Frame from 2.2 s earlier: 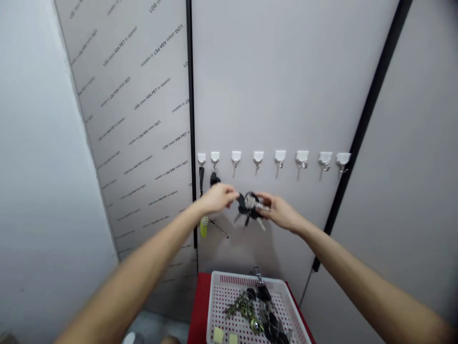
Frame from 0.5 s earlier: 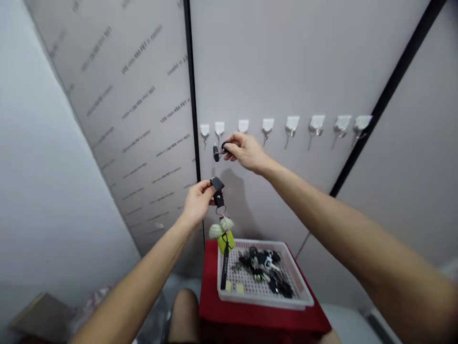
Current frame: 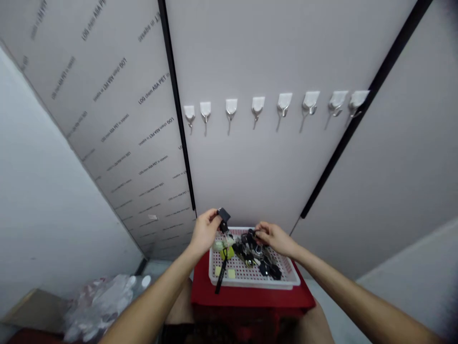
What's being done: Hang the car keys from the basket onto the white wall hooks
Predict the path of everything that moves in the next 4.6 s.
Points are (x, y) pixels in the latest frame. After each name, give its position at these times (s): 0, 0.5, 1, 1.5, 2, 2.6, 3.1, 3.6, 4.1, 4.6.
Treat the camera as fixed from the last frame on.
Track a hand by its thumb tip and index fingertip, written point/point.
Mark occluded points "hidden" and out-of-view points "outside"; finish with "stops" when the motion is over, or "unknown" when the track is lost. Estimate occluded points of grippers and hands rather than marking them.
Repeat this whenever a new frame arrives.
black strap keychain with yellow-green tag: (225, 243) (218, 251) (218, 251) (218, 251) (218, 251) (219, 250) (217, 241) (189, 180) (187, 177) (192, 179)
left hand: (223, 215)/(227, 217) (214, 199)/(213, 200) (222, 143)/(230, 171) (218, 153)/(225, 179) (217, 233)/(210, 236) (217, 232)/(218, 221) (226, 210)/(218, 202) (195, 148)/(192, 144) (189, 144)/(191, 142) (204, 193)/(205, 182)
right hand: (257, 233)/(257, 235) (250, 195)/(256, 207) (261, 139)/(257, 166) (246, 149)/(245, 174) (221, 234)/(225, 244) (221, 224)/(220, 224) (223, 193)/(229, 193) (189, 134)/(198, 138) (184, 133)/(189, 137) (222, 201)/(222, 201)

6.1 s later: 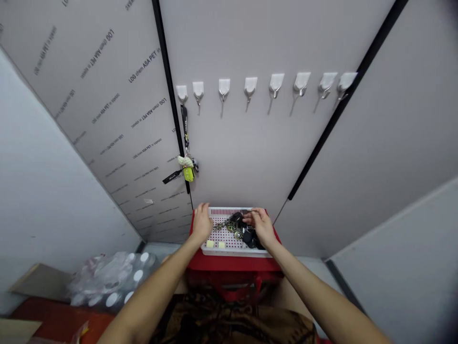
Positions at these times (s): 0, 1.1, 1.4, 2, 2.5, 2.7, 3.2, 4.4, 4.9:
bunch of black-headed keys: hidden (228, 204) (228, 202) (216, 207) (222, 197) (211, 174) (201, 111) (200, 118) (200, 118)
key ring with brass charms: (232, 227) (232, 227) (232, 227) (232, 227) (232, 227) (232, 227) (232, 227) (232, 227) (225, 211)
left hand: (208, 219)/(209, 205) (229, 205)/(231, 205) (226, 203)/(228, 202) (214, 195)/(217, 195) (216, 197)/(216, 187) (216, 176)/(218, 168) (194, 104)/(197, 107) (220, 220)/(222, 216) (223, 205)/(221, 203)
right hand: (252, 211)/(252, 211) (239, 204)/(238, 196) (232, 201)/(229, 207) (219, 211)/(219, 210) (222, 192)/(222, 196) (214, 167)/(212, 171) (197, 97)/(196, 103) (241, 217)/(238, 212) (231, 214)/(223, 209)

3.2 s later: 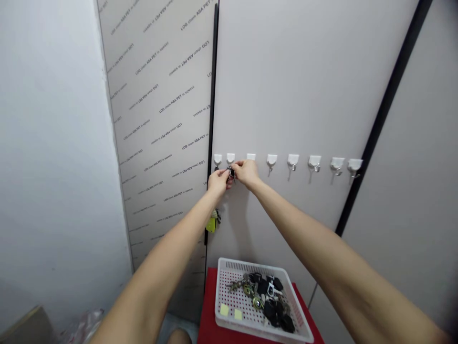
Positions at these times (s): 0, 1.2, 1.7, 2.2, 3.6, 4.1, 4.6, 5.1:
key ring with brass charms: (249, 293) (249, 293) (247, 277) (247, 271) (246, 187) stops
left hand: (229, 171)/(230, 172) (240, 288)/(242, 282) (245, 268)/(243, 265) (244, 257)/(242, 255) (247, 196)/(244, 189) (253, 288)/(255, 276) (247, 292)/(253, 290) (268, 285)/(270, 279)
right hand: (231, 165)/(229, 169) (266, 289)/(261, 281) (254, 283)/(244, 273) (252, 264)/(250, 269) (259, 179)/(256, 176) (274, 291)/(266, 282) (274, 290)/(266, 290) (264, 269)/(266, 272)

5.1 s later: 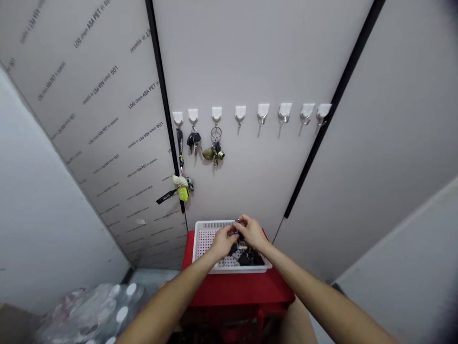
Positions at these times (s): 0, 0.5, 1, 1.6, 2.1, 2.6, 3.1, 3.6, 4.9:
black car key with metal clip: (236, 239) (237, 176) (238, 150) (237, 153) stops
small black keys with silver blade: hidden (228, 252) (228, 252) (228, 252) (227, 245) (227, 236) (241, 194) (265, 130) (260, 140)
left hand: (238, 236)/(240, 231) (237, 170)/(239, 167) (239, 149)/(241, 143) (232, 214)/(236, 207) (218, 248)/(224, 242) (229, 229)/(231, 223) (246, 198)/(241, 193) (265, 135)/(261, 133) (232, 246)/(237, 239)
right hand: (235, 224)/(237, 226) (235, 159)/(238, 157) (237, 130)/(241, 127) (243, 222)/(239, 220) (243, 247)/(238, 244) (231, 234)/(228, 236) (244, 189)/(243, 193) (269, 119)/(266, 124) (249, 250)/(246, 246)

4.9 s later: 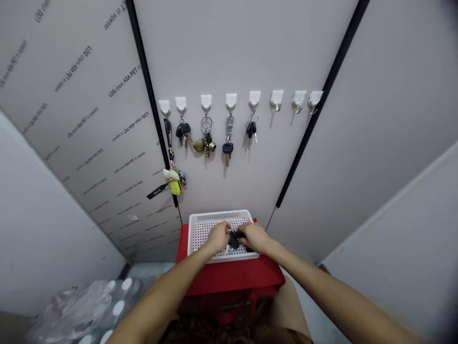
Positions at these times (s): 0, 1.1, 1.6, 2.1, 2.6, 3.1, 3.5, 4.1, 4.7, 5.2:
keys with bulky black fob: (235, 239) (234, 221) (268, 155) (279, 118) (271, 129) stops
black keys on large silver ring: hidden hidden (243, 241) (243, 241) (243, 241) (239, 242) (236, 228) (246, 214) (299, 120) (293, 128)
left hand: (226, 236)/(230, 229) (232, 212)/(233, 211) (265, 163)/(268, 153) (277, 135)/(278, 121) (250, 198)/(253, 186) (232, 243)/(236, 239) (234, 224)/(235, 225) (248, 208)/(245, 207) (297, 128)/(295, 121) (290, 151)/(286, 139)
right hand: (241, 239)/(239, 235) (236, 213)/(235, 217) (272, 142)/(270, 147) (284, 100)/(282, 108) (275, 156)/(268, 154) (245, 247)/(241, 240) (238, 226)/(234, 225) (247, 201)/(247, 204) (308, 105)/(307, 107) (307, 116)/(305, 112)

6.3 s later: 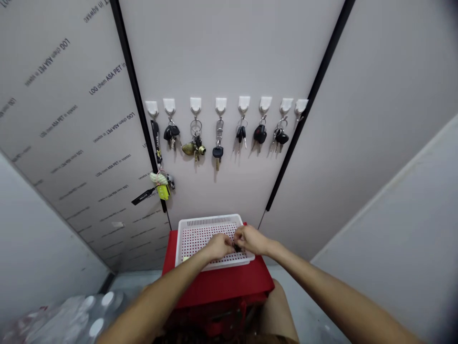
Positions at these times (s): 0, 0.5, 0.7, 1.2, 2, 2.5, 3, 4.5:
black strap keychain with yellow-green tag: (160, 178) (160, 178) (160, 178) (160, 178) (160, 178) (160, 178) (162, 181) (184, 247)
key ring with brass charms: (195, 144) (195, 144) (195, 144) (195, 144) (195, 144) (195, 144) (193, 144) (220, 244)
small black key set: (237, 247) (274, 176) (300, 144) (300, 131) (296, 127) stops
left hand: (232, 250)/(234, 248) (269, 186)/(270, 180) (296, 158)/(293, 145) (299, 150)/(296, 136) (217, 153)/(192, 114) (210, 165)/(196, 135) (161, 147)/(164, 151) (176, 244)/(175, 231)
right hand: (238, 241)/(237, 245) (278, 170)/(277, 172) (303, 133)/(303, 137) (303, 121)/(305, 125) (230, 159)/(248, 123) (218, 163)/(229, 130) (192, 137)/(193, 135) (213, 223)/(216, 231)

